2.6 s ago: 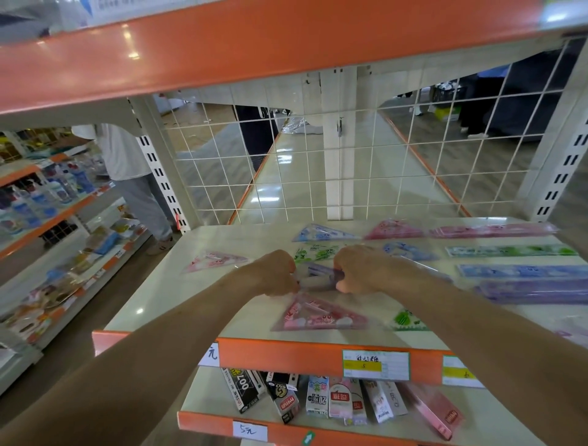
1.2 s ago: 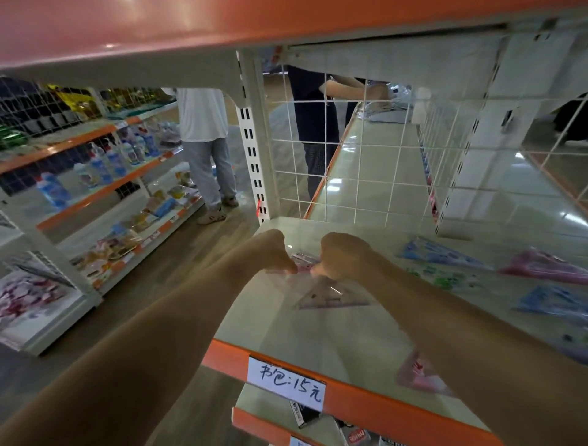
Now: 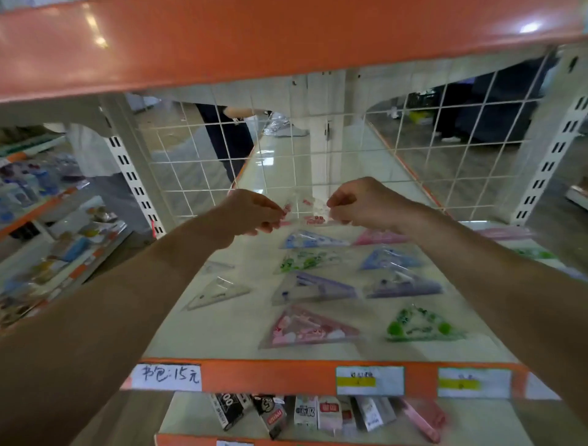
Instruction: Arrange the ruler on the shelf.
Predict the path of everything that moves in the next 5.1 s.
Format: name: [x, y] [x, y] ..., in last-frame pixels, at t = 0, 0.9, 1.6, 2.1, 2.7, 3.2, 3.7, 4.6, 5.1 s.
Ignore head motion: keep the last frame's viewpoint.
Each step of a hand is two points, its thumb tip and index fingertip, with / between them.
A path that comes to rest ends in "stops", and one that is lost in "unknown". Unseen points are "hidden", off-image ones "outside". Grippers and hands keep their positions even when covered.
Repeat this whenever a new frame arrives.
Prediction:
pink patterned triangle ruler in clear sleeve: [304, 211] [380, 243] [295, 307] [293, 320] [303, 328] stops
clear triangle ruler in transparent sleeve: [217, 268] [217, 268] [217, 268] [217, 268] [217, 268] [217, 268] [217, 268] [203, 271] [193, 269]
left hand: [280, 217]/[282, 218] [311, 239]/[314, 239] [261, 276]/[261, 277] [235, 286]/[235, 295] [177, 280]/[174, 282] [210, 305]/[200, 296] [210, 303]/[200, 292] [193, 281]/[176, 272] [190, 273]/[179, 263]
right hand: [329, 213]/[326, 206] [396, 255]/[420, 255] [317, 328]/[334, 318] [318, 333]/[327, 318] [221, 284]/[231, 265] [216, 301]/[226, 277] [218, 301]/[226, 288] [201, 280]/[208, 263] [183, 266]/[189, 259]

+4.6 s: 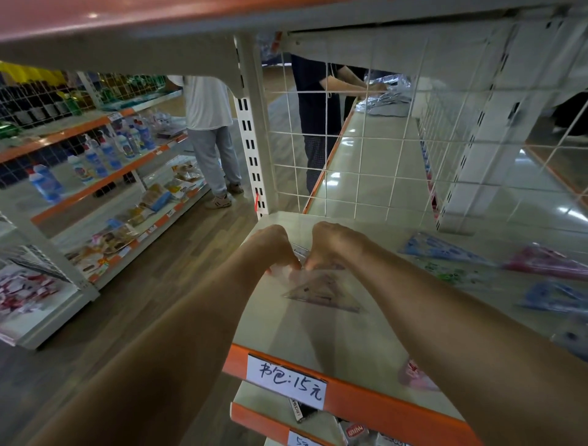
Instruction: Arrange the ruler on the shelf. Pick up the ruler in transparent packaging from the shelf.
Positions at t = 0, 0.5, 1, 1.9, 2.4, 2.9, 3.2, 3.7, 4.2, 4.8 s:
clear triangle ruler in transparent sleeve: [301, 257] [289, 252] [237, 253] [457, 241] [515, 264] [455, 279] [460, 275] [440, 294] [431, 308] [449, 315]
left hand: [299, 269]/[285, 257] [296, 260]/[282, 245] [224, 255]/[227, 256] [416, 236]/[423, 230] [485, 267]/[491, 259] [429, 281]/[441, 278] [429, 271]/[436, 264] [424, 303]/[403, 289] [404, 316]/[392, 300] [349, 285]/[355, 280]
right hand: [309, 270]/[317, 253] [293, 252]/[296, 244] [252, 250]/[246, 240] [513, 258]/[497, 248] [563, 292]/[542, 252] [473, 295]/[462, 261] [481, 299]/[510, 291] [468, 314]/[493, 306] [456, 326]/[454, 299] [418, 287]/[406, 259]

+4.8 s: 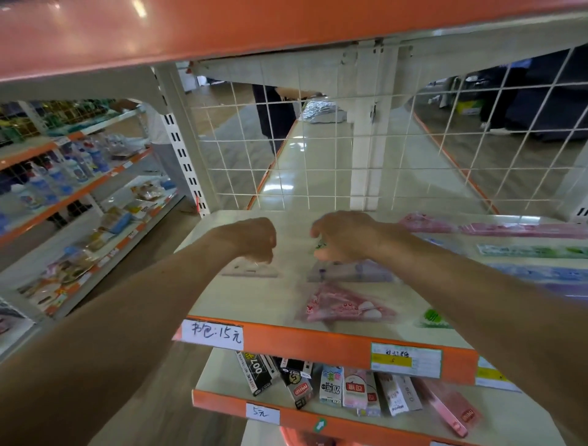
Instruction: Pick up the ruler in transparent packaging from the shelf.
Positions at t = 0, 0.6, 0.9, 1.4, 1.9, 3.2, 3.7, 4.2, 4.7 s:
clear triangle ruler in transparent sleeve: [250, 268] [192, 272] [169, 264] [246, 210] [382, 197] [432, 252] [430, 268] [436, 269] [443, 270]
left hand: [265, 256]/[269, 251] [169, 269]/[162, 272] [141, 268]/[146, 268] [212, 221]/[219, 214] [355, 212]/[362, 211] [423, 261]/[415, 260] [418, 278]/[406, 270] [360, 274]/[345, 266] [326, 323]/[312, 310]
right hand: [316, 249]/[311, 231] [193, 271]/[192, 268] [170, 269]/[169, 260] [264, 211]/[257, 210] [422, 201]/[413, 198] [471, 258]/[450, 245] [458, 277]/[457, 268] [377, 293]/[389, 296] [347, 311]/[349, 307]

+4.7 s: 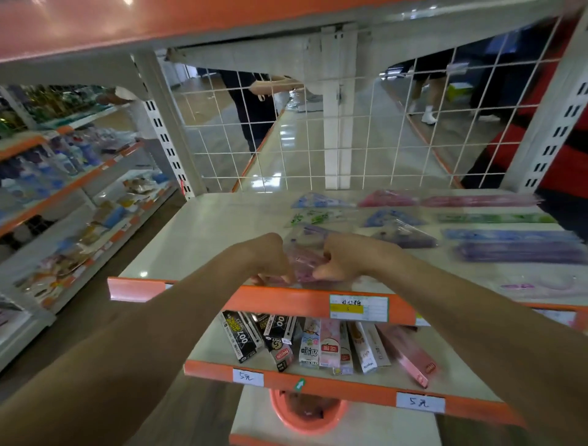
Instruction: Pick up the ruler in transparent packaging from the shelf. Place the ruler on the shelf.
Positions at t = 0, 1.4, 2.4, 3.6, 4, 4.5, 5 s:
pink patterned triangle ruler in clear sleeve: [302, 264] [300, 261] [299, 258] [304, 247] [304, 264] stops
stack of pink packaged triangle rulers: [302, 268] [300, 265] [303, 264] [303, 255] [303, 269] stops
left hand: [294, 282]/[282, 271] [276, 257]/[284, 246] [284, 253]/[289, 250] [283, 253]/[283, 248] [283, 269]/[282, 267] [281, 279]/[265, 275] [274, 275]/[264, 268]
right hand: [310, 269]/[314, 267] [306, 250]/[303, 256] [315, 237]/[307, 228] [321, 246]/[319, 241] [317, 273]/[314, 257] [322, 271]/[332, 268] [325, 274]/[322, 273]

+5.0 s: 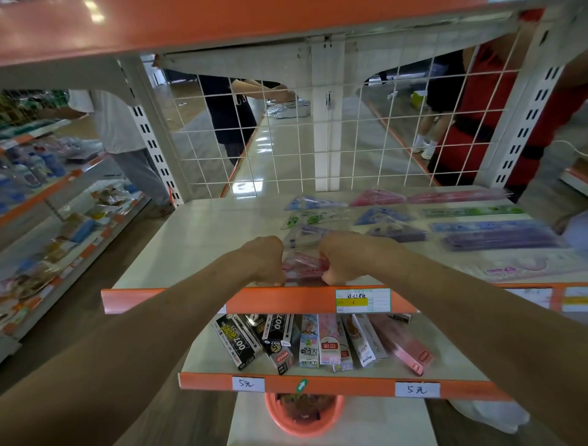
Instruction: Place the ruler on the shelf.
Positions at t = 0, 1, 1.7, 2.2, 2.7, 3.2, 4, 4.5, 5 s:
stack of purple packaged triangle rulers: [305, 237] [305, 237] [309, 232] [314, 231] [311, 231] [308, 230] [306, 229] [335, 219] [356, 218]
left hand: [277, 276]/[269, 269] [284, 227]/[276, 231] [311, 222]/[297, 227] [309, 235]/[298, 229] [312, 231]/[300, 231] [318, 211]/[304, 229] [307, 224]/[302, 227] [294, 232]/[291, 236] [298, 240]/[293, 232]
right hand: [328, 271]/[327, 269] [335, 222]/[337, 227] [315, 241]/[322, 230] [315, 243]/[321, 229] [312, 244]/[320, 235] [316, 247]/[315, 228] [316, 246]/[317, 232] [338, 224]/[343, 224] [351, 219]/[357, 218]

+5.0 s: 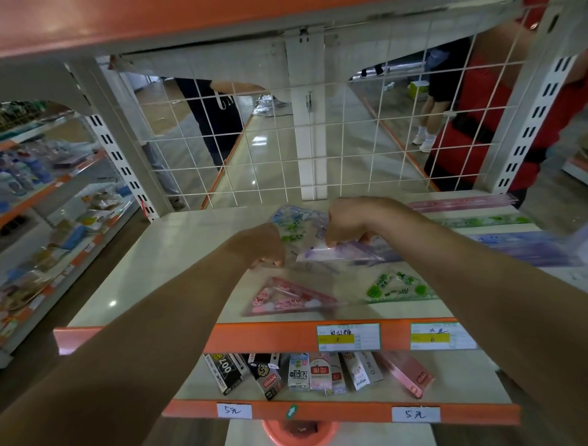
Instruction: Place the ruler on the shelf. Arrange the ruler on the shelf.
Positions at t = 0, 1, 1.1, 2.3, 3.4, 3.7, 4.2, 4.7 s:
stack of purple packaged triangle rulers: [334, 248] [328, 243] [327, 241] [291, 252] [349, 230] [347, 228] [335, 229] [277, 259]
left hand: [279, 261]/[274, 250] [277, 270]/[264, 258] [276, 265]/[268, 250] [242, 259]/[249, 254] [272, 252]/[275, 249] [272, 260]/[268, 252] [262, 263]/[258, 255] [250, 235]/[249, 237]
right hand: [335, 238]/[342, 239] [325, 229]/[328, 237] [322, 229]/[325, 239] [299, 246]/[299, 253] [344, 218]/[342, 229] [339, 217]/[335, 226] [317, 218]/[313, 222] [290, 256]/[293, 256]

